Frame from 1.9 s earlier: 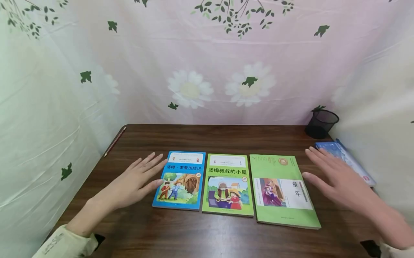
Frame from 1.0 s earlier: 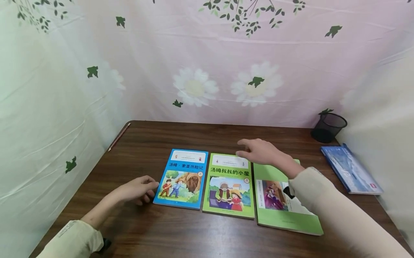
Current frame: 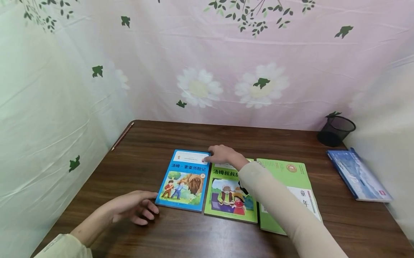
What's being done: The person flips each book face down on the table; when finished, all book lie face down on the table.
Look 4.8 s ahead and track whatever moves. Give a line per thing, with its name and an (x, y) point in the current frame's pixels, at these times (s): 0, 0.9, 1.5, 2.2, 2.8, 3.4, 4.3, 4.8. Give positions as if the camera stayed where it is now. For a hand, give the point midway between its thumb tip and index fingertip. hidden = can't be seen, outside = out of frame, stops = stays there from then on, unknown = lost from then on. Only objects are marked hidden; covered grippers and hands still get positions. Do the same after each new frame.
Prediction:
left hand: (159, 200) (156, 199) (156, 199) (158, 198) (160, 189) (158, 186) (158, 183) (158, 182)

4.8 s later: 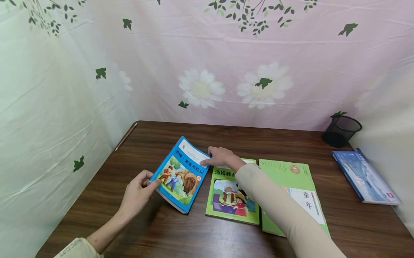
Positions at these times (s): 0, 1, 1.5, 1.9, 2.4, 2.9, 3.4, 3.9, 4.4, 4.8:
blue illustrated paperback book: (181, 174) (182, 173) (183, 174) (184, 173) (184, 174) (185, 174) (187, 174) (190, 174) (192, 175) (193, 177)
left hand: (159, 183) (163, 184) (164, 187) (165, 189) (167, 190) (168, 191) (169, 194) (170, 196) (171, 199) (172, 201)
right hand: (207, 161) (207, 161) (207, 161) (207, 161) (206, 162) (207, 162) (207, 160) (211, 143) (206, 134) (200, 135)

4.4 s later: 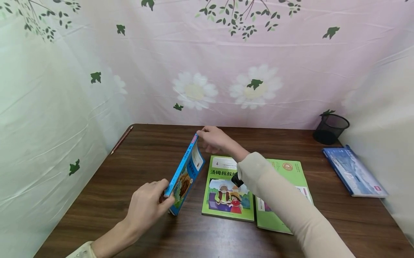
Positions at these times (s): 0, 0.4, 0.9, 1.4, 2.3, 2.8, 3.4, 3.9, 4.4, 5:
left hand: (166, 198) (167, 200) (170, 200) (175, 201) (182, 200) (184, 201) (176, 190) (168, 183) stops
right hand: (200, 135) (194, 136) (196, 141) (197, 142) (200, 144) (200, 142) (201, 142) (199, 143) (196, 140) (194, 137)

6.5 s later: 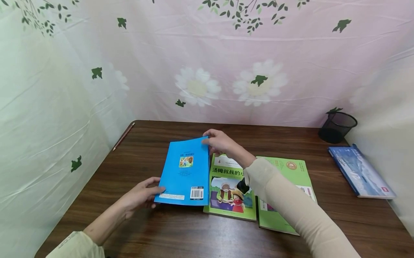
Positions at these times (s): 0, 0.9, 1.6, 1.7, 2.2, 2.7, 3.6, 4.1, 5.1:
right hand: (205, 139) (203, 144) (204, 146) (205, 147) (206, 150) (206, 151) (207, 151) (208, 151) (210, 149)

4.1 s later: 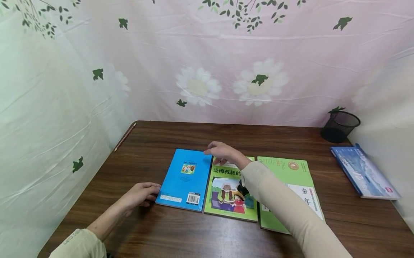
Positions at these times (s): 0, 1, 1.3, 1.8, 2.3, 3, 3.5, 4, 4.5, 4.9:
left hand: (162, 190) (165, 185) (177, 188) (194, 202) (203, 215) (211, 225) (211, 223) (210, 219) stops
right hand: (208, 151) (211, 149) (218, 147) (234, 150) (249, 159) (254, 165) stops

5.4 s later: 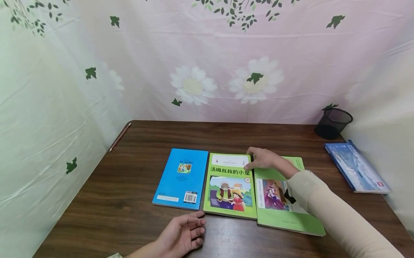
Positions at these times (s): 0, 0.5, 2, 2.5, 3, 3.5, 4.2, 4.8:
left hand: (205, 218) (203, 203) (204, 188) (205, 189) (210, 191) (214, 194) (217, 197) (219, 186)
right hand: (249, 164) (250, 164) (238, 159) (223, 146) (223, 140) (224, 144) (227, 144) (232, 144)

